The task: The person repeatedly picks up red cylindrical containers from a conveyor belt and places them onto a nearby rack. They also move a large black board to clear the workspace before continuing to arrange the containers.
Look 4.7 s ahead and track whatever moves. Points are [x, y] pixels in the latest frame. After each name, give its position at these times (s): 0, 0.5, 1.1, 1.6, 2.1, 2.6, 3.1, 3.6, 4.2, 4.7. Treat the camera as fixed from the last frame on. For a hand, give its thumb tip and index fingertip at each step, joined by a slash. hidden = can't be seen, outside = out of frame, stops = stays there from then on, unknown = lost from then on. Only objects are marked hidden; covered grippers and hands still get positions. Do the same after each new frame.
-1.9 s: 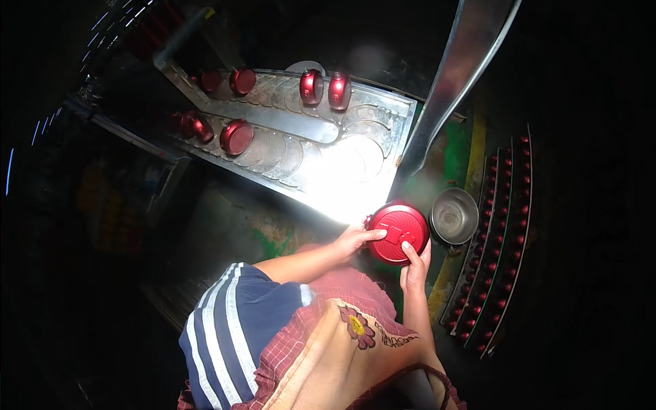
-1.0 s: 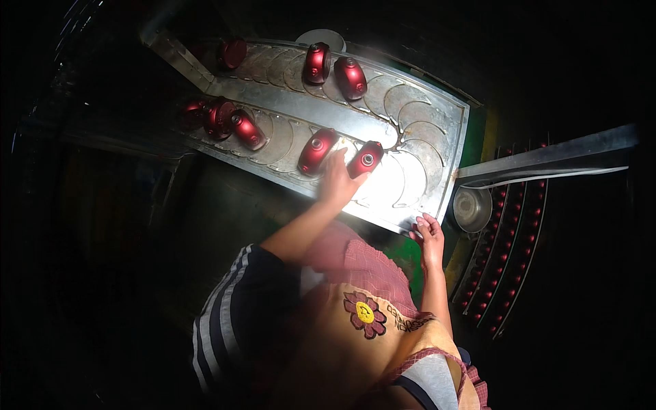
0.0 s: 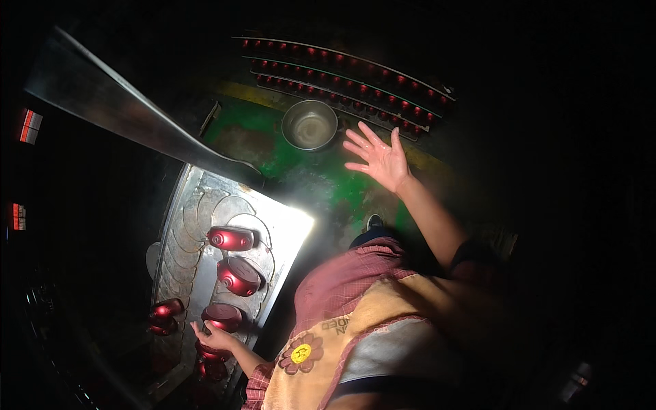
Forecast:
large black board: [354, 36] [354, 36] [371, 33] [363, 52] [415, 67] [496, 120] [507, 265] [494, 290] [478, 307] [478, 321]
left hand: [203, 324]/[194, 322] [303, 141]/[308, 144] [289, 51]/[284, 69] [282, 33]/[286, 41] [383, 9]/[380, 14] [462, 20]/[458, 22] [497, 185]/[492, 190] [521, 176]/[513, 178] [512, 209]/[510, 209] [508, 227]/[506, 228]
right hand: [400, 126]/[359, 124] [433, 89]/[419, 93] [457, 83]/[460, 85] [460, 67]/[456, 72] [498, 88]/[494, 100] [544, 203]/[534, 209] [469, 379]/[459, 395] [461, 289]/[445, 284] [434, 323]/[428, 321] [440, 335]/[429, 333]

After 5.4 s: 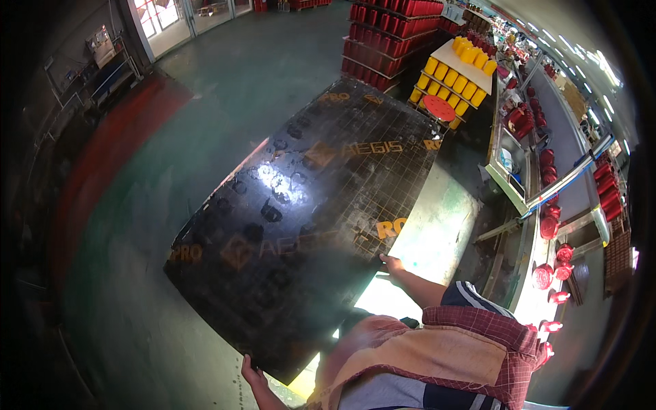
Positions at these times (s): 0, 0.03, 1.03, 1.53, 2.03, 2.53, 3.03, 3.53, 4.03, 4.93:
left hand: [245, 354]/[247, 349] [246, 353]/[244, 348] [253, 333]/[245, 325] outside outside outside outside outside outside outside
right hand: [380, 255]/[378, 259] [380, 254]/[377, 257] [366, 245]/[365, 244] [296, 308]/[294, 308] [293, 379]/[289, 380] outside outside outside outside outside

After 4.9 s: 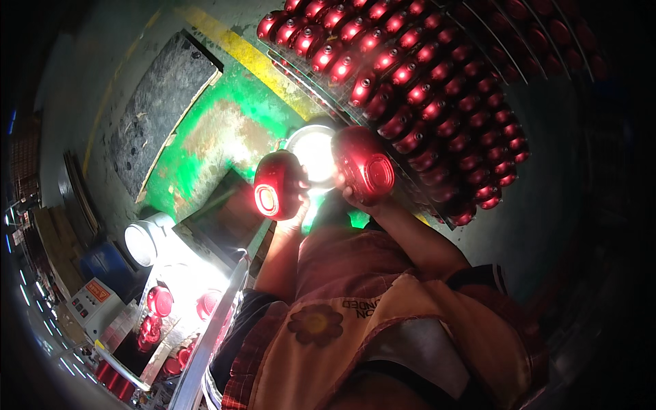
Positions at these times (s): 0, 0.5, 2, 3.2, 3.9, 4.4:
round red bottle: [279, 186] [282, 177] [293, 355] [228, 394] [207, 368] [206, 339]
round red bottle: [363, 164] [357, 164] [309, 300] [224, 392] [207, 385] [206, 381]
left hand: [270, 181]/[293, 164] [269, 172]/[293, 159] [279, 364]/[272, 354] [217, 400]/[211, 392] [193, 396]/[183, 389] [209, 393]/[198, 395]
right hand: [350, 174]/[340, 163] [348, 181]/[355, 148] [307, 294]/[295, 300] [207, 392]/[208, 387] [209, 391]/[199, 393] [215, 385]/[198, 388]

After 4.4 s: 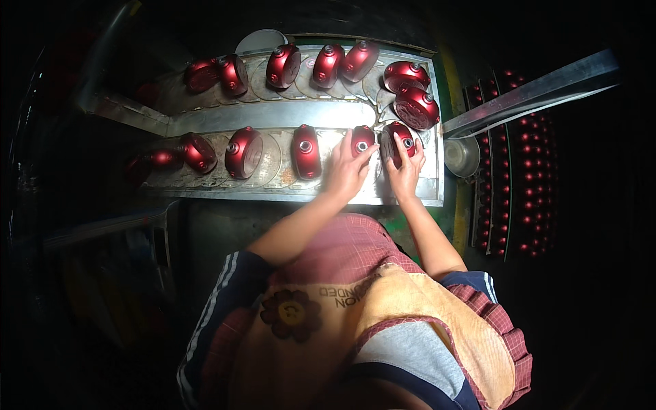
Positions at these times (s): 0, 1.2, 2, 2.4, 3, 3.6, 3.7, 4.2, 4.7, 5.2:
round red bottle: [362, 143] [499, 102] [499, 102] [499, 102] [499, 102] [499, 102] [499, 102] hidden hidden hidden
round red bottle: [398, 143] [488, 92] [488, 92] [488, 92] [488, 92] [488, 92] [488, 92] hidden hidden hidden
round red bottle: [243, 152] [243, 152] [243, 152] [448, 157] [479, 153] [505, 150] [505, 150] [505, 150] hidden hidden
round red bottle: [198, 153] [198, 153] [354, 169] [419, 170] [465, 164] [493, 170] [493, 170] [493, 170] hidden hidden
left hand: [366, 167]/[375, 145] [317, 44]/[313, 29] [395, 160]/[393, 138] [455, 172]/[459, 162] [501, 169]/[500, 148] [515, 235]/[511, 232] [515, 234]/[511, 233] [508, 217]/[505, 216] [533, 211]/[536, 206] [531, 218]/[535, 216]
right hand: [392, 160]/[395, 136] [432, 67]/[433, 62] [467, 116]/[459, 94] [464, 166]/[473, 145] [493, 160]/[500, 147] [527, 235]/[526, 229] [528, 243]/[526, 238] [517, 266]/[514, 267] [530, 229]/[533, 229] [533, 235]/[533, 236]

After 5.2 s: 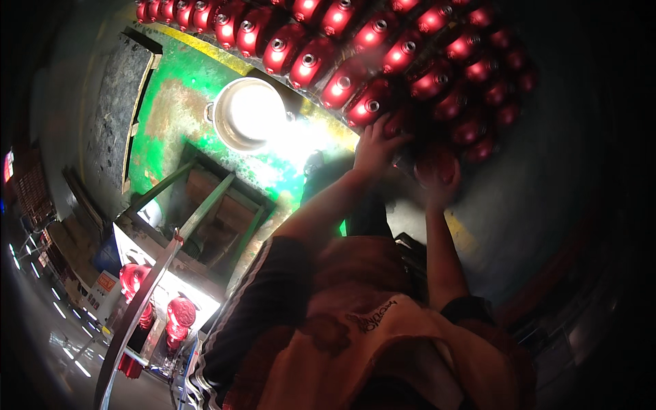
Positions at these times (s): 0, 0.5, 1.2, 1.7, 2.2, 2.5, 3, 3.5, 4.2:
round red bottle: [400, 123] [244, 202] [174, 175] [180, 176] [351, 183] [399, 146] [407, 152] [408, 160] [408, 160]
round red bottle: [436, 166] [350, 198] [213, 180] [251, 185] [430, 198] [444, 184] [438, 182] [439, 193] [439, 193]
round red bottle: hidden hidden hidden hidden hidden hidden [369, 125] [347, 95] [265, 169]
round red bottle: hidden hidden hidden hidden hidden hidden hidden [376, 127] [355, 145]
left hand: [391, 151]/[407, 136] [223, 196]/[235, 173] [172, 168]/[182, 153] [176, 167]/[190, 150] [340, 180]/[352, 160] [406, 165]/[415, 144] [402, 169]/[413, 149] [352, 122]/[356, 102] [264, 177]/[260, 151]
right hand: [437, 167]/[453, 158] [371, 186]/[361, 163] [203, 162]/[211, 159] [261, 168]/[252, 156] [436, 206]/[454, 198] [433, 181]/[452, 176] [430, 178]/[455, 170] [353, 133]/[371, 112] [361, 161]/[382, 136]

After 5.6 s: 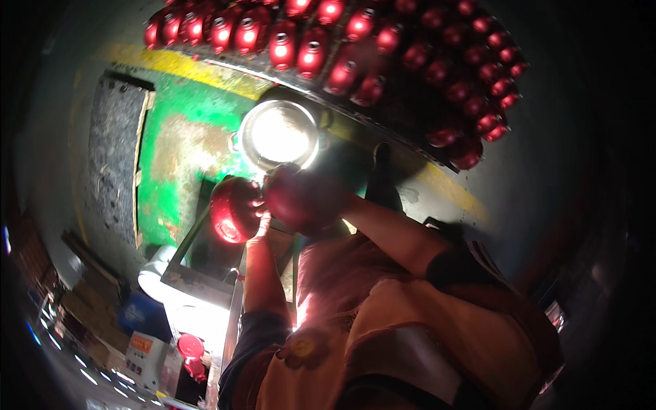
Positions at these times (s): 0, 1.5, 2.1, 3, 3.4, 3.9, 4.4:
round red bottle: [236, 209] [387, 103] [367, 80] hidden hidden hidden hidden
round red bottle: [302, 200] [419, 115] [420, 116] hidden hidden hidden hidden
round red bottle: hidden hidden hidden [330, 98] [267, 228] [229, 228] [219, 208]
round red bottle: hidden hidden hidden [368, 86] [362, 124] [269, 178] [261, 166]
left hand: [229, 201]/[243, 180] [402, 121]/[405, 106] [401, 117]/[408, 107] [340, 118]/[341, 98] [253, 250]/[237, 215] [218, 226]/[234, 205] [212, 206]/[224, 185]
right hand: [306, 179]/[284, 181] [404, 125]/[417, 109] [402, 131]/[414, 113] [354, 81]/[373, 60] [396, 131]/[391, 86] [276, 161]/[248, 162] [262, 147]/[237, 164]

